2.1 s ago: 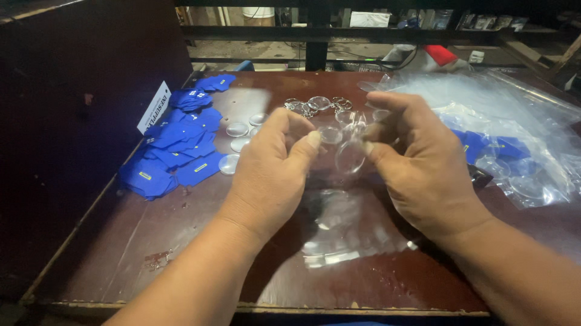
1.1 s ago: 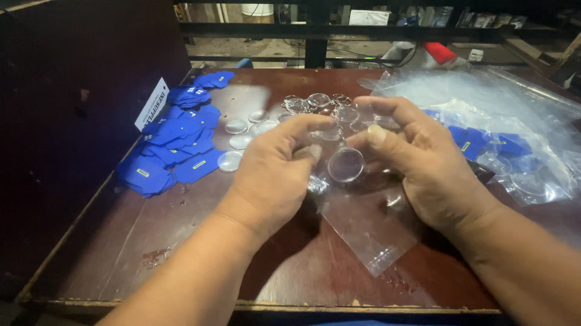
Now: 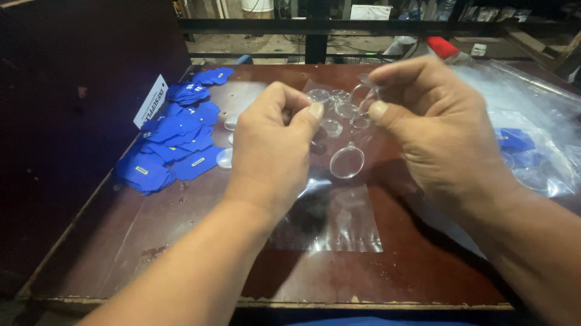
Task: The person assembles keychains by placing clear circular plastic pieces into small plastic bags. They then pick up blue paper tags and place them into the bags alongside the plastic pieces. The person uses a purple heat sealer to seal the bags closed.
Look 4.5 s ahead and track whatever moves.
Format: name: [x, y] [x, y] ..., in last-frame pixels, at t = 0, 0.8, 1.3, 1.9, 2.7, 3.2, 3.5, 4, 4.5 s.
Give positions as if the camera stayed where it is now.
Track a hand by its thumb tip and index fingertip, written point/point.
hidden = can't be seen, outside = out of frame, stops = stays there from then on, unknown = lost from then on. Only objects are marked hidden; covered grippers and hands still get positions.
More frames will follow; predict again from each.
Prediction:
clear plastic bag: [334, 168] [344, 159] [338, 143] [332, 159] [332, 166] [332, 171] [330, 169] [331, 157] [340, 165]
clear round keychain with metal ring: [350, 149] [344, 180] [343, 185] [339, 203] [335, 211] [334, 213] [332, 210] [336, 205] [342, 212]
left hand: [316, 108]/[314, 119] [320, 132]/[314, 135] [325, 134]/[316, 137] [314, 126]/[305, 131] [307, 129]/[307, 133] [304, 130]/[305, 136] [304, 129]/[304, 131] [300, 116]/[295, 122] [308, 131]/[304, 127]
right hand: [367, 109]/[370, 84] [383, 95]/[396, 60] [368, 129]/[365, 126] [365, 139]/[357, 132] [501, 65]/[509, 74] unknown

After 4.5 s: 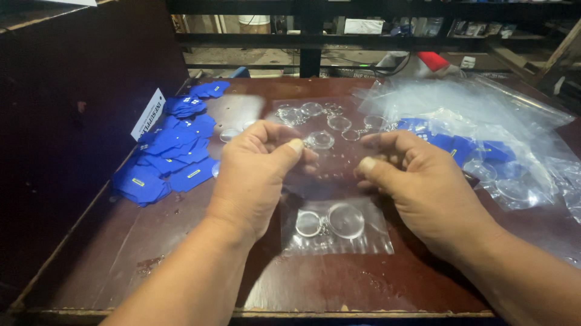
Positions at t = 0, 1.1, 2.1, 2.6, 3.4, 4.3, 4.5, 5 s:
clear plastic bag: [331, 177] [341, 197] [341, 201] [344, 216] [354, 218] [346, 236] stops
clear round keychain with metal ring: [334, 222] [345, 237] [344, 240] [343, 254] [354, 256] [347, 270] stops
clear plastic disc: [216, 169] [229, 167] [303, 171] [318, 153] [356, 159] [354, 172] stops
left hand: [301, 144]/[297, 140] [236, 167]/[211, 168] [317, 171]/[322, 173] [323, 176]/[330, 179] [322, 187]/[346, 171] [305, 161]/[271, 144] [299, 163]/[279, 148] [285, 164]/[262, 150]
right hand: [363, 165]/[355, 151] [369, 170]/[358, 169] [366, 171]/[355, 162] [366, 174]/[372, 114] [378, 160]/[383, 167] [365, 167]/[371, 176] stops

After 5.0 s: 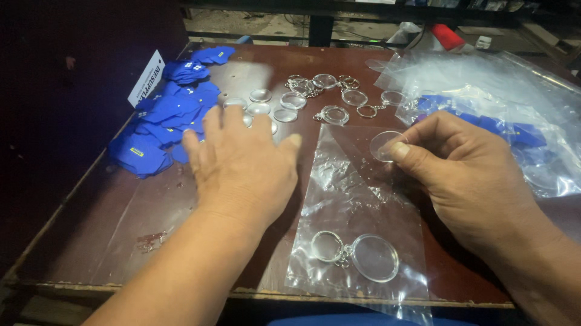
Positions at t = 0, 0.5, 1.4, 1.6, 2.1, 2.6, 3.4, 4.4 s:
clear plastic bag: [361, 217] [358, 218] [363, 218] [358, 224] [358, 226] [358, 231] [352, 224] [359, 205]
clear round keychain with metal ring: [360, 254] [358, 255] [360, 253] [359, 258] [357, 269] [352, 270] [348, 267] [356, 247]
clear plastic disc: [388, 147] [386, 146] [387, 145] [382, 151] [383, 157] [378, 159] [377, 157] [394, 136]
left hand: [296, 139]/[271, 123] [272, 139]/[262, 118] [336, 138]/[324, 122] [307, 145]/[318, 140] [304, 134]/[321, 137] [380, 116]/[358, 114] [316, 102]/[313, 98] [351, 141]/[339, 139]
right hand: [389, 145]/[395, 155] [386, 146]/[391, 155] [391, 143]/[396, 151] [383, 151]/[387, 163] [384, 156]/[392, 168] [380, 158]/[386, 168] [381, 156]/[386, 169] [400, 137]/[403, 142]

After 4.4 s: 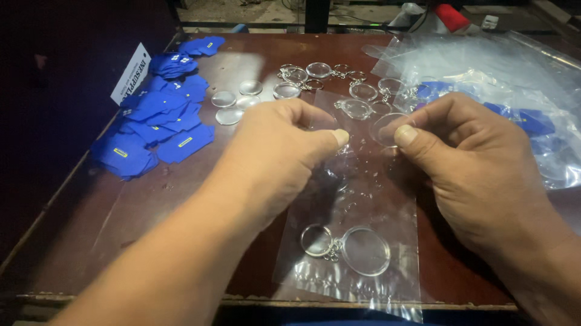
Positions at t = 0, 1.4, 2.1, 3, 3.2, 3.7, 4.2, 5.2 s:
clear plastic bag: [354, 204] [357, 200] [368, 203] [363, 205] [364, 205] [366, 206] [363, 205] [365, 201]
clear round keychain with metal ring: [350, 248] [356, 238] [370, 242] [370, 240] [369, 241] [372, 241] [369, 242] [365, 241]
blue paper tag: [184, 143] [184, 143] [184, 143] [202, 137] [201, 136] [191, 145] [193, 145] [197, 143]
left hand: [343, 136]/[332, 133] [314, 127]/[317, 139] [314, 112]/[313, 108] [192, 115]/[169, 120] [190, 115]/[175, 118] [183, 108]/[173, 103] [245, 91]/[239, 107] [315, 121]/[318, 135]
right hand: [397, 130]/[400, 135] [387, 124]/[398, 129] [394, 129]/[399, 135] [388, 127]/[395, 135] [387, 129]/[395, 135] [387, 129]/[397, 137] [389, 127]/[397, 133] [392, 121]/[402, 125]

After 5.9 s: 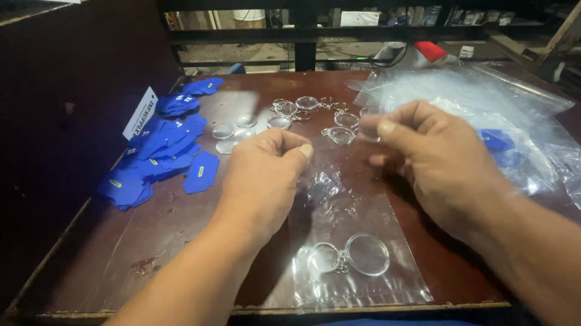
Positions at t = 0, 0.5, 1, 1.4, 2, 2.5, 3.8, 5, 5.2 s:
clear plastic bag: [350, 222] [347, 223] [341, 221] [341, 221] [341, 216] [341, 216] [340, 218] [334, 223] [333, 224]
clear round keychain with metal ring: [353, 255] [352, 253] [344, 255] [343, 256] [342, 249] [341, 249] [340, 250] [334, 257] [333, 257]
clear plastic disc: [372, 127] [355, 131] [356, 127] [359, 127] [360, 126] [367, 126] [350, 136] stops
right hand: [380, 128]/[380, 131] [354, 126]/[363, 127] [352, 128]/[358, 119] [361, 123]/[360, 130] [364, 116]/[368, 123] [370, 112]/[373, 121] [351, 134]/[353, 129] [356, 127]/[352, 137] [354, 128]/[354, 134]

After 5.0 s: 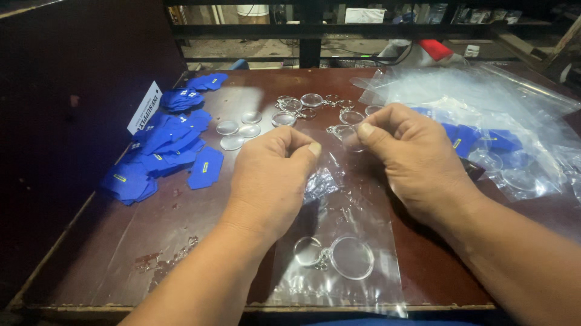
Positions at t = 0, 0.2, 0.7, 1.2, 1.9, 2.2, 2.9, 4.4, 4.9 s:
clear plastic bag: [338, 222] [337, 222] [340, 221] [336, 222] [341, 208] [337, 202] [333, 201] [333, 202] [333, 217]
clear round keychain with metal ring: [338, 255] [336, 256] [338, 249] [336, 254] [339, 235] [336, 228] [333, 224] [332, 235] [332, 245]
clear plastic disc: [356, 138] [356, 138] [382, 119] [359, 133] [365, 178] hidden hidden [360, 166] [381, 117]
left hand: [313, 150]/[315, 162] [316, 150]/[317, 163] [311, 150]/[315, 161] [316, 154]/[318, 165] [296, 144]/[304, 155] [296, 137]/[300, 152] [307, 152]/[316, 150] [296, 142]/[303, 148] [312, 149]/[316, 157]
right hand: [361, 126]/[357, 136] [360, 126]/[359, 133] [387, 106]/[391, 110] [361, 122]/[365, 127] [362, 142]/[363, 158] [358, 180]/[356, 168] [351, 175]/[355, 161] [354, 165]/[346, 170] [385, 116]/[375, 107]

